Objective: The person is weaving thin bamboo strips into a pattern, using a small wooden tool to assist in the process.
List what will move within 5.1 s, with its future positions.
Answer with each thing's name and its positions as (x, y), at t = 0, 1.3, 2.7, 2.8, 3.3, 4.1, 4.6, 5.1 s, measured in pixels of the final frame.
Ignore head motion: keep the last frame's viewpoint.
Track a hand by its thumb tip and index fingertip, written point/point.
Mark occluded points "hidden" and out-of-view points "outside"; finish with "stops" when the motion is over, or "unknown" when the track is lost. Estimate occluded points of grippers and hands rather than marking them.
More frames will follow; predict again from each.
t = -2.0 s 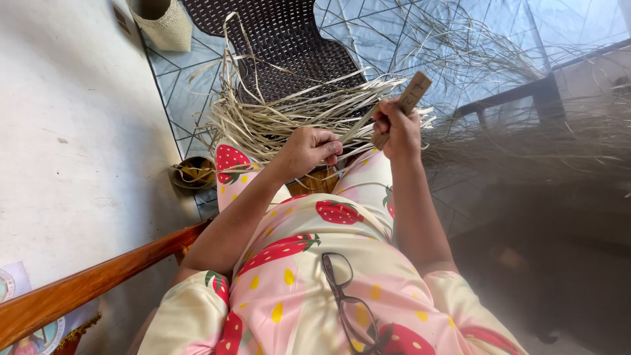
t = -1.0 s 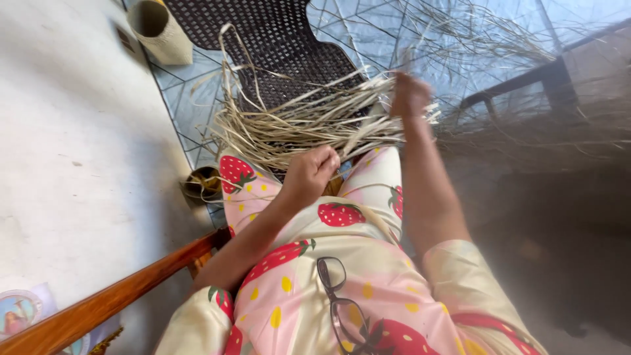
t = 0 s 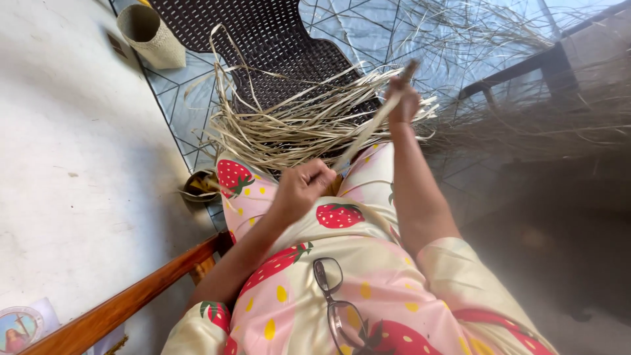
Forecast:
flat wooden scraping tool: (400, 87) (348, 112) (397, 100) (387, 106) (377, 106) (369, 122) (362, 97) (406, 93)
thin pale bamboo strip: (363, 136) (324, 132) (339, 116) (339, 118) (349, 118) (336, 133) (346, 137) (353, 110)
left hand: (333, 174)/(331, 183) (310, 139)/(312, 142) (308, 147)/(312, 158) (308, 148)/(312, 156) (354, 122)/(357, 133) (322, 143)/(318, 151) (339, 160)/(337, 167) (316, 147)/(324, 154)
right hand: (390, 75)/(387, 95) (334, 114)/(339, 113) (393, 82)/(380, 83) (395, 82)/(370, 88) (350, 110)/(358, 111) (358, 116)/(351, 118) (348, 88)/(359, 101) (419, 67)/(391, 70)

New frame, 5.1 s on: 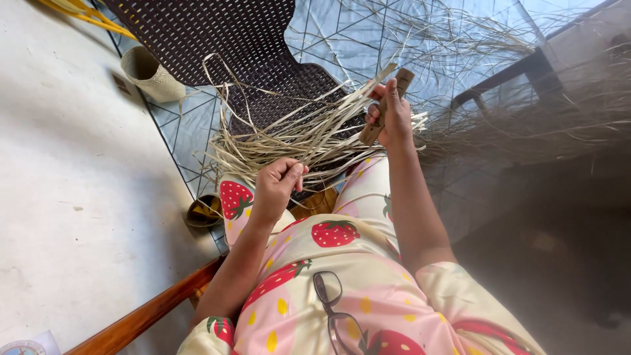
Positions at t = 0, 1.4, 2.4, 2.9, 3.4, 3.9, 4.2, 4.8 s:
flat wooden scraping tool: (386, 106) (329, 164) (314, 144) (399, 104) (353, 120) (325, 154) (333, 142) hidden
thin pale bamboo strip: (335, 126) (315, 169) (304, 158) (358, 137) (324, 149) (300, 157) hidden hidden
thin pale bamboo strip: hidden hidden hidden hidden hidden hidden (306, 137) (435, 156)
left hand: (300, 164)/(308, 171) (313, 170)/(316, 174) (302, 169)/(304, 164) (307, 181)/(311, 185) (317, 168)/(323, 173) (288, 165)/(298, 166) (311, 163)/(303, 146) (265, 174)/(268, 176)
right hand: (395, 82)/(371, 86) (304, 167)/(311, 161) (296, 146)/(315, 150) (383, 84)/(385, 100) (335, 110)/(347, 125) (324, 158)/(320, 153) (311, 133)/(316, 136) (625, 109)/(623, 121)

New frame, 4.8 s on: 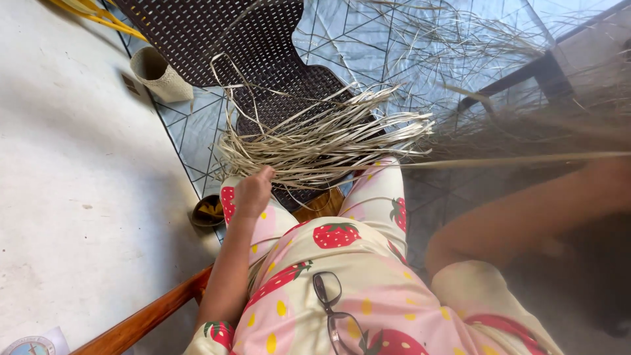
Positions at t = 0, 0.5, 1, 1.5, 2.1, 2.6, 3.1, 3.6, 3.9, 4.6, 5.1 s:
flat wooden scraping tool: hidden hidden (330, 162) (351, 122) (471, 137) (434, 156) (433, 167) (431, 84) (467, 134) (376, 100) (471, 104)
thin pale bamboo strip: (444, 164) (357, 169) (317, 158) (331, 152) (305, 168) (391, 146) (388, 152) (373, 119) (353, 123) (343, 133) (372, 121)
left hand: (272, 177)/(275, 179) (301, 163)/(301, 165) (312, 167)/(309, 171) (326, 171)/(326, 181) (136, 193)/(139, 185) (384, 143)/(389, 149) (379, 150)/(384, 162) (332, 143)/(335, 153) (239, 120)/(249, 125) (334, 149)/(342, 160) (316, 168)/(309, 179)
right hand: outside (414, 170)/(417, 170) (319, 153)/(334, 167) (342, 110)/(341, 128) (481, 116)/(459, 137) (416, 151)/(390, 135) (406, 158)/(388, 141) (422, 70)/(422, 91) (462, 113)/(455, 132) (352, 93)/(367, 115) (463, 86)/(452, 98)

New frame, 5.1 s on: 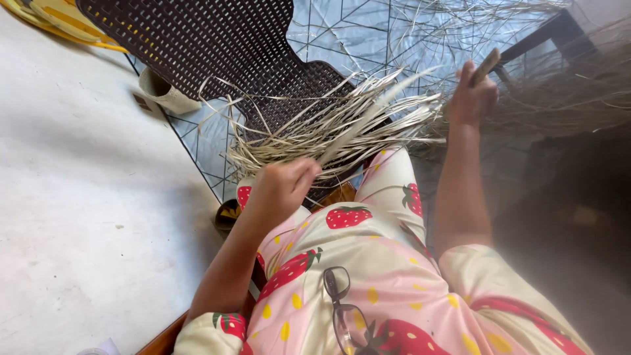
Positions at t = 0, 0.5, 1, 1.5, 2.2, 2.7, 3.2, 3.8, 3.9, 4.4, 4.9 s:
flat wooden scraping tool: (475, 81) (329, 118) (330, 115) (461, 92) (309, 140) (352, 95) (515, 42) (327, 99) (339, 89) (479, 76) (324, 139)
thin pale bamboo strip: (365, 118) (312, 144) (323, 150) (337, 127) (300, 156) (303, 153) (235, 52) (310, 138) (308, 135) (294, 88) (314, 159)
left hand: (313, 172)/(308, 184) (303, 155)/(298, 157) (324, 166)/(315, 179) (282, 166)/(286, 172) (304, 161)/(304, 172) (268, 209)/(277, 227) (215, 199)/(219, 202) (304, 155)/(313, 158) (296, 163)/(304, 165) (248, 178)/(265, 183) (315, 163)/(306, 178)
right hand: (465, 62)/(454, 76) (318, 114)/(326, 114) (320, 113)/(334, 126) (457, 73)/(447, 91) (296, 142)/(303, 143) (337, 85)/(344, 101) (504, 24)/(502, 28) (310, 100)/(323, 116) (324, 78)/(336, 99) (472, 53)/(462, 70) (307, 144)/(322, 143)

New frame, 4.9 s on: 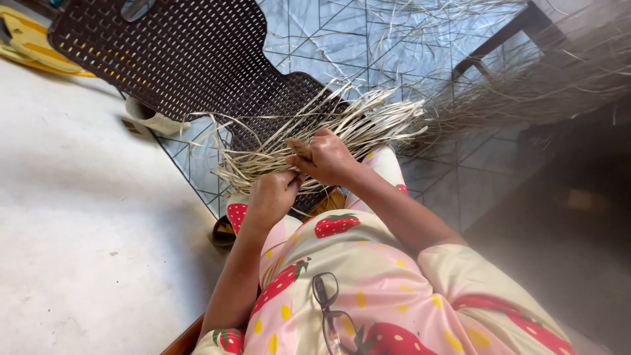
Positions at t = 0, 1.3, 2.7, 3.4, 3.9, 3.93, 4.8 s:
flat wooden scraping tool: (304, 152) (350, 187) (436, 107) (274, 135) (374, 74) (373, 76) (443, 24)
thin pale bamboo strip: (297, 173) (307, 162) (302, 115) (278, 163) (286, 153) (283, 157) (328, 112)
left hand: (298, 176)/(291, 192) (295, 173)/(307, 183) (267, 168)/(273, 164) (280, 180)/(276, 184) (208, 212)/(210, 210) (204, 211)/(205, 209) (237, 170)/(241, 176)
right hand: (288, 158)/(303, 156) (324, 197)/(310, 174) (430, 92)/(440, 83) (266, 140)/(285, 150) (358, 73)/(373, 90) (357, 74)/(372, 91) (424, 39)/(425, 43)

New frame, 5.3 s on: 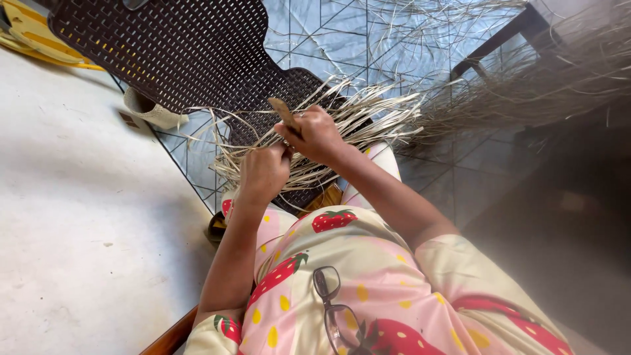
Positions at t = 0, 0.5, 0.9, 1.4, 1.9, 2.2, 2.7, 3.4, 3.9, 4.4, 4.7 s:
flat wooden scraping tool: (290, 121) (326, 102) (459, 43) (296, 110) (320, 94) (378, 90) (423, 70) (319, 149) (320, 66) (444, 39) (432, 74)
thin pale bamboo strip: (286, 145) (303, 152) (319, 132) (273, 129) (296, 154) (275, 155) (259, 97) (288, 168) (254, 137) (181, 190) (274, 91)
left hand: (287, 149)/(284, 163) (285, 180)/(278, 190) (208, 185)/(215, 190) (266, 145)/(269, 156) (281, 174)/(284, 188) (193, 207)/(189, 226) (234, 140)/(243, 144) (275, 155)/(290, 167) (198, 191)/(219, 193) (14, 347)/outside (229, 159)/(237, 160)
right hand: (281, 130)/(296, 138) (318, 107)/(327, 119) (442, 34)/(457, 45) (282, 119)/(289, 135) (307, 100)/(314, 116) (367, 88)/(372, 105) (406, 59)/(390, 61) (288, 151)/(273, 142) (308, 62)/(306, 76) (433, 26)/(432, 42) (420, 54)/(397, 53)

